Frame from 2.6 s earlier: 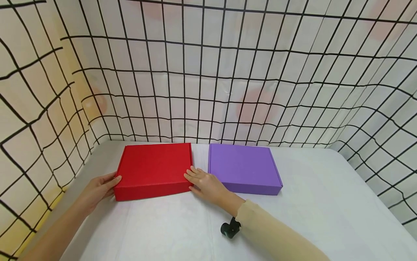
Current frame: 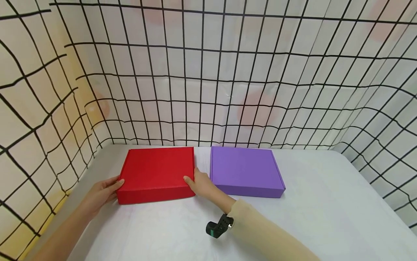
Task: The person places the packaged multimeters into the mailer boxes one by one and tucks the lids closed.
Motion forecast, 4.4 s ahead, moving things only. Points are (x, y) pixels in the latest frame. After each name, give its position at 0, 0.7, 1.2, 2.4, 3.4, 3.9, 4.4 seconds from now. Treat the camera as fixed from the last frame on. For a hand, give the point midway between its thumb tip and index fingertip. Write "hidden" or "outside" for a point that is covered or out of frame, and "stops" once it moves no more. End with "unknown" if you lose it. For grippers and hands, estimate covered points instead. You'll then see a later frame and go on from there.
left hand: (126, 178) (129, 177) (130, 186) (128, 191) stops

